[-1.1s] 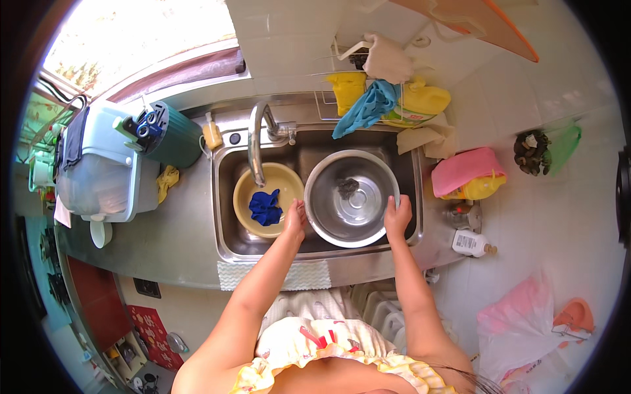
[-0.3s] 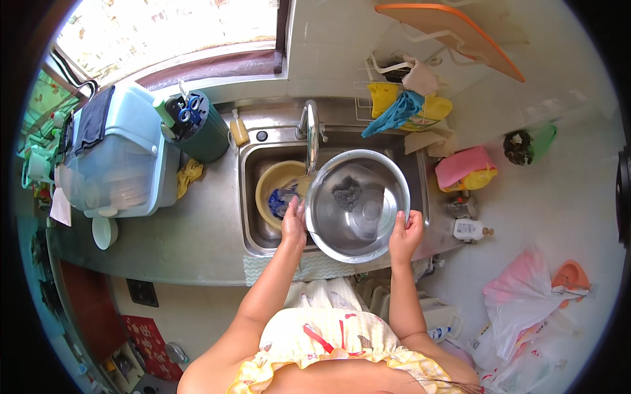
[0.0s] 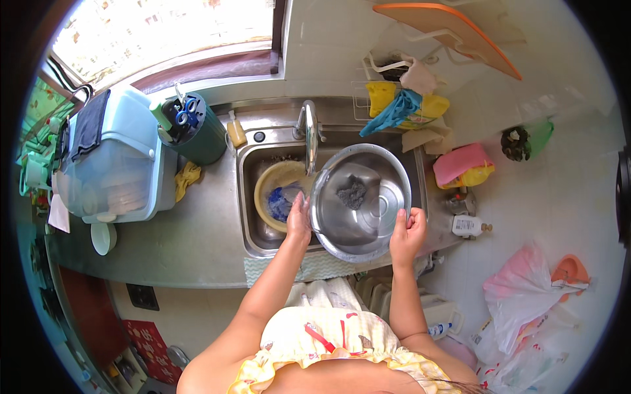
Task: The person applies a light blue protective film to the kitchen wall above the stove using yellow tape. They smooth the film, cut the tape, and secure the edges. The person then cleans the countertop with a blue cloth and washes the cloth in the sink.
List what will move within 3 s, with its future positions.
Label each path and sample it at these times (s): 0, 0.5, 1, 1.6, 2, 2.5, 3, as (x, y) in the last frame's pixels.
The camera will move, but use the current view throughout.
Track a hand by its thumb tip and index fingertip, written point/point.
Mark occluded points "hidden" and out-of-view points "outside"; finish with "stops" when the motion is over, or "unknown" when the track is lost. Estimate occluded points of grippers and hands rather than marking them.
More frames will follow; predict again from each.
stainless steel basin: (360, 203) (361, 198) (365, 197) (390, 206) (392, 198) (399, 200) (411, 188)
steel wool scrubber: (352, 192) (357, 190) (357, 189) (373, 190) (397, 205) (381, 217) (355, 216)
left hand: (297, 196)/(301, 191) (305, 191)/(309, 186) (312, 190)/(319, 184) (359, 187)/(356, 172) (353, 183)/(360, 172) (385, 226)/(377, 213) (354, 207)/(346, 213)
right hand: (401, 210)/(404, 217) (395, 207)/(401, 216) (389, 210)/(394, 218) (422, 221)/(424, 224) (417, 220)/(422, 214) (432, 216)/(438, 226) (423, 217)/(425, 225)

